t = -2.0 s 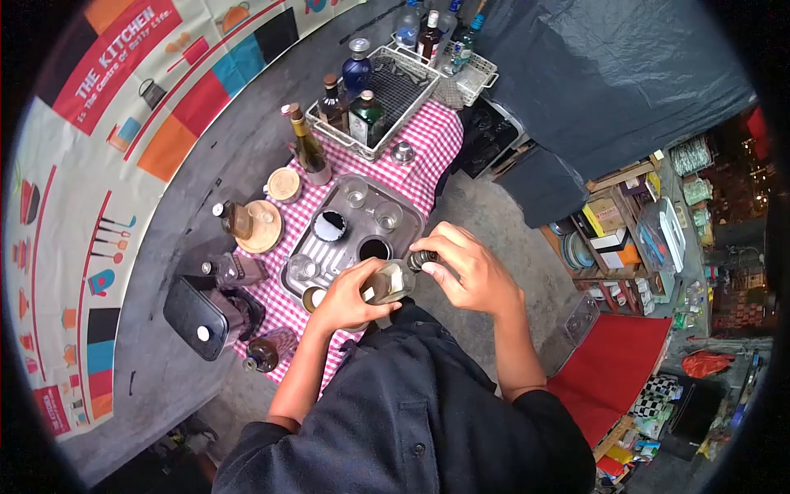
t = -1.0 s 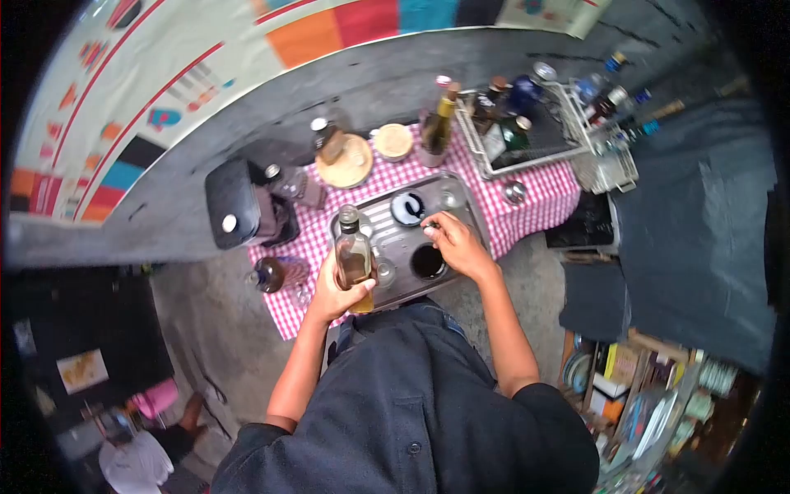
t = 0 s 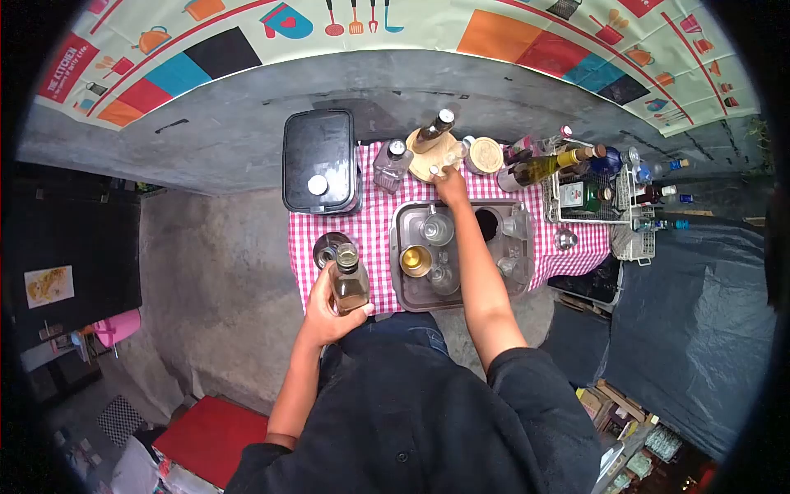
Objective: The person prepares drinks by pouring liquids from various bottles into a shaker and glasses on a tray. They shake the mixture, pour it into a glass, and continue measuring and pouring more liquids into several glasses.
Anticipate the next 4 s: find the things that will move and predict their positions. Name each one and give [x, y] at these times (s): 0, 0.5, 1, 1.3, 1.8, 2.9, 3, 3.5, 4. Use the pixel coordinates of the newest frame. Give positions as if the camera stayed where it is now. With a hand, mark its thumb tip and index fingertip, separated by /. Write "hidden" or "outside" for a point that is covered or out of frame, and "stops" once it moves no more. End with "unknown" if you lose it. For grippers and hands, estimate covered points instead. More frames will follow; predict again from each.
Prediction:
flat glass bottle of yellow liquid: [351, 283] [380, 290] [410, 301] [412, 301] [408, 312] [493, 301] [509, 301] [549, 298] [561, 301]
small clear measuring glass: [346, 276] [346, 276] [346, 276] [346, 276] [347, 280] [439, 295] [455, 291] [500, 297] [517, 302]
left hand: [371, 308]/[355, 266] [389, 315]/[388, 267] [327, 320]/[345, 284] [317, 290]/[313, 274] [347, 291]/[344, 264] [442, 313]/[444, 279] [456, 313]/[458, 277] [501, 316]/[504, 281] [515, 319]/[525, 288]
right hand: [431, 174]/[444, 165] [366, 336]/[388, 252] [381, 318]/[390, 287] [387, 312]/[398, 287] [387, 323]/[397, 295] [501, 322]/[512, 291] [516, 322]/[527, 293] [560, 320]/[566, 287] [573, 323]/[580, 291]

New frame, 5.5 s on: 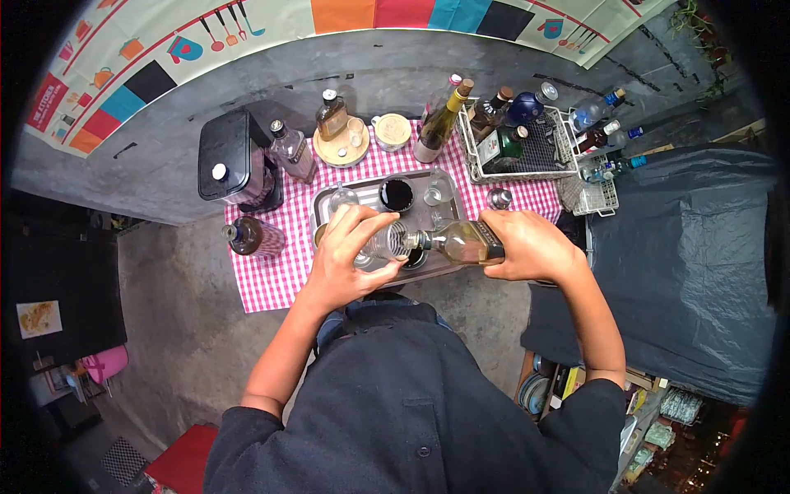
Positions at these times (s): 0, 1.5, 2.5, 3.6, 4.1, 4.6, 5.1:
flat glass bottle of yellow liquid: [463, 242] [416, 236] [323, 175] [288, 266] stops
small clear measuring glass: [389, 241] [341, 233] [249, 220] [203, 270] [227, 276] [323, 273] [327, 259]
left hand: [395, 261]/[392, 217] [354, 256]/[337, 212] [261, 236]/[242, 205] [212, 284]/[197, 251] [237, 292]/[220, 256] [334, 286]/[319, 258] [340, 257]/[321, 256]
right hand: [491, 266]/[494, 231] [438, 262]/[440, 224] [318, 194]/[329, 174] [287, 275]/[294, 252] [314, 286]/[316, 251] [368, 273]/[365, 226] [369, 272]/[362, 228]

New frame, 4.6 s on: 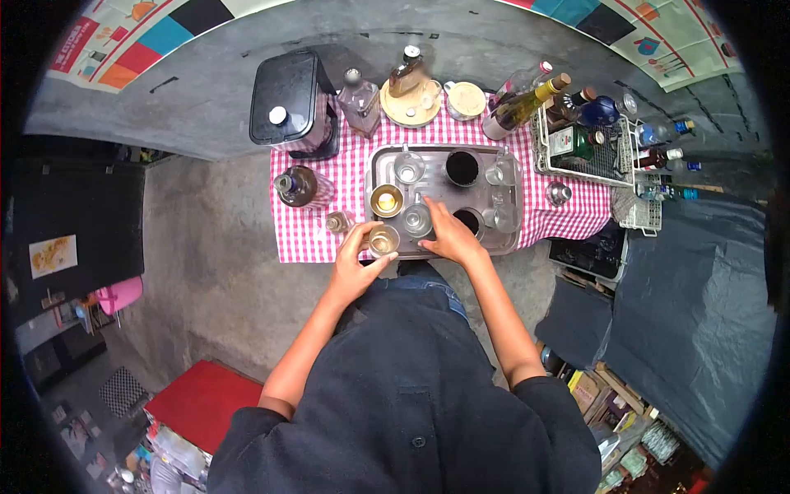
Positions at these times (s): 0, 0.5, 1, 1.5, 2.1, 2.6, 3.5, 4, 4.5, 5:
flat glass bottle of yellow liquid: [338, 222] [338, 222] [338, 222] [338, 222] [338, 223] [340, 224] [361, 237] [433, 256] [487, 247] [510, 245]
small clear measuring glass: [383, 241] [382, 222] [376, 206] [315, 238] [287, 232] [274, 228] [287, 226] [377, 229] [427, 233] [447, 238]
left hand: [393, 257]/[381, 225] [396, 223]/[375, 217] [392, 210]/[367, 203] [328, 250]/[309, 226] [296, 245]/[285, 221] [282, 241]/[272, 217] [298, 244]/[286, 207] [379, 252]/[378, 207] [423, 254]/[429, 209] [448, 260]/[460, 214]
right hand: [422, 244]/[428, 196] [424, 243]/[424, 197] [423, 242]/[425, 195] [388, 250]/[387, 214] [345, 244]/[338, 205] [340, 236]/[338, 211] [339, 253]/[357, 209] [431, 278]/[429, 231] [491, 269]/[489, 226] [519, 265]/[511, 221]

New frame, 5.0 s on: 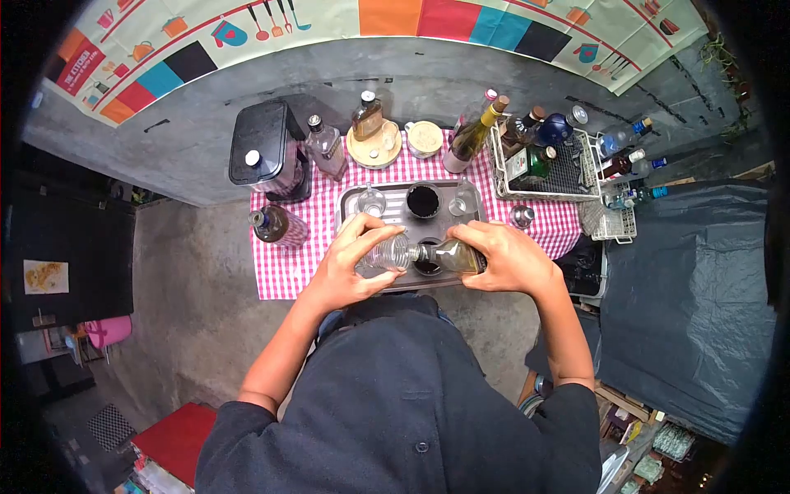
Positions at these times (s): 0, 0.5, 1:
flat glass bottle of yellow liquid: [454, 256] [464, 259] [472, 260]
right hand: [467, 276]/[453, 234] [480, 278]/[467, 238] [487, 279]/[474, 238]

